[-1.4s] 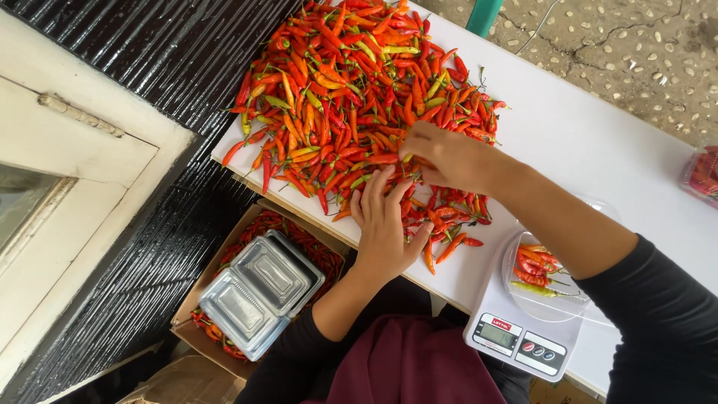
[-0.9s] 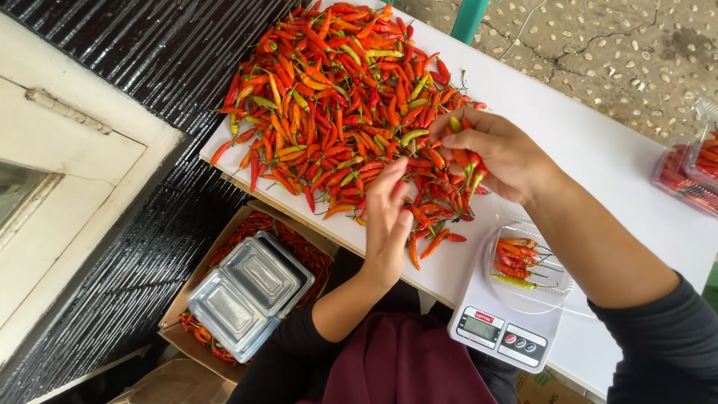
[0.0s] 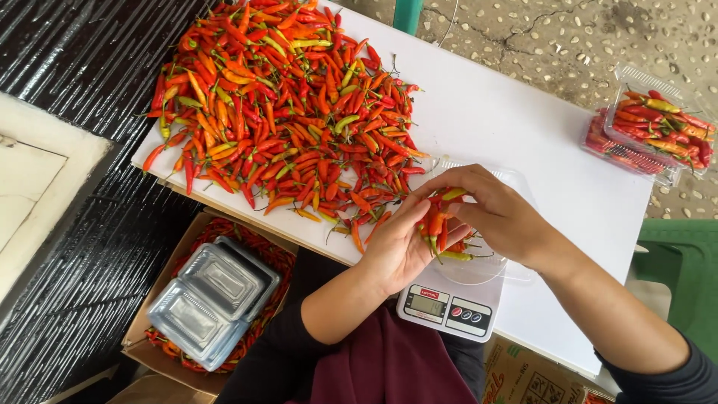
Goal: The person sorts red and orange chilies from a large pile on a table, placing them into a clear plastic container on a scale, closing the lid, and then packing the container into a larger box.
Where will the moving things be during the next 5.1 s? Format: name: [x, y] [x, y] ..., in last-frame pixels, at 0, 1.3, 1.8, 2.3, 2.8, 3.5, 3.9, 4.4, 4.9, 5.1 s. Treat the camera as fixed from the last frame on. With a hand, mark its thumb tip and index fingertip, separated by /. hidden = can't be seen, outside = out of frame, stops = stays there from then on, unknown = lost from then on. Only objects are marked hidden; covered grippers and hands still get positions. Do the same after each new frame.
handful of red and orange chilies: [438, 221] [458, 215] [443, 193] [426, 187] [428, 187] [420, 192] stops
yellow-green chili: [453, 194] [528, 202] [532, 172] [534, 150] [566, 174] [477, 247] [470, 226] [443, 232] stops
small red chili: hidden [496, 204] [511, 161] [505, 159] [516, 173] hidden hidden hidden hidden hidden
orange-red chili: hidden hidden hidden hidden hidden hidden hidden [460, 231] [464, 216] [501, 215]
left hand: [427, 201]/[441, 180] [465, 198]/[480, 191] [449, 177]/[469, 171] [424, 173]/[442, 164] [426, 173]/[439, 169] [419, 177]/[438, 169] stops
right hand: [453, 206]/[427, 190] [517, 215]/[519, 207] [525, 178]/[519, 178] [522, 152]/[514, 144] [542, 171]/[543, 173] [476, 251]/[478, 248] [472, 229]/[458, 225] [443, 237]/[448, 230] [483, 224]/[461, 205] [490, 214]/[482, 193]

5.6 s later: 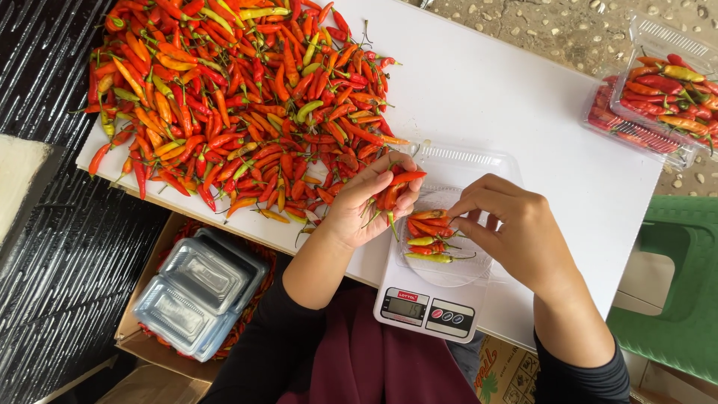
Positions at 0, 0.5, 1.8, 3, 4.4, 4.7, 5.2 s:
left hand: [390, 178]/[412, 166] [391, 177]/[411, 165] [396, 180]/[412, 173] [401, 189]/[421, 181] [400, 183]/[409, 179] stops
right hand: [455, 219]/[452, 218] [443, 230]/[445, 227] [451, 212]/[440, 198] [434, 206]/[427, 179] [421, 213]/[422, 211] [416, 223]/[415, 217] [419, 223]/[423, 219]

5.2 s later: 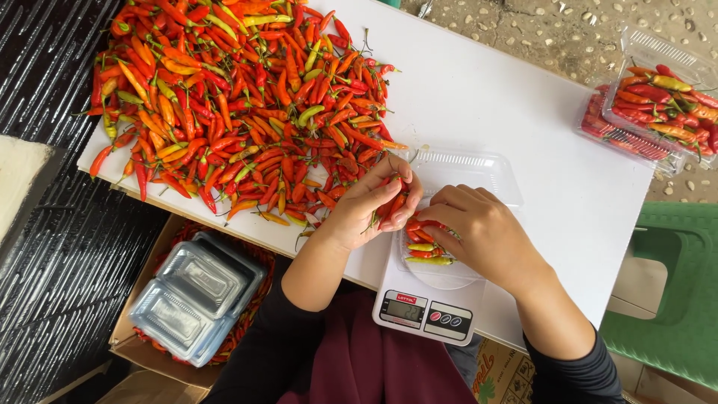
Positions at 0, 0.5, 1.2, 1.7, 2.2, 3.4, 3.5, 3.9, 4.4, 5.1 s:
handful of red and orange chilies: [392, 203] [390, 195] [392, 205] [393, 209] [388, 199] [397, 204] [396, 203] [387, 199] [379, 195] [382, 201]
left hand: [398, 185]/[408, 179] [398, 190]/[403, 166] [404, 198]/[403, 179] [404, 197]/[407, 187] [392, 178]/[403, 167] [402, 190]/[427, 172] [401, 187]/[425, 173] [393, 177]/[419, 159] [392, 183]/[409, 164] [388, 174]/[417, 146]
right hand: [418, 226]/[422, 222] [418, 223]/[419, 205] [414, 213]/[404, 209] [418, 217]/[412, 216] [431, 243]/[434, 239] [417, 174]/[412, 172] [408, 167]/[404, 169] [394, 165]/[383, 164] [347, 104]/[337, 105] [393, 193]/[389, 177]

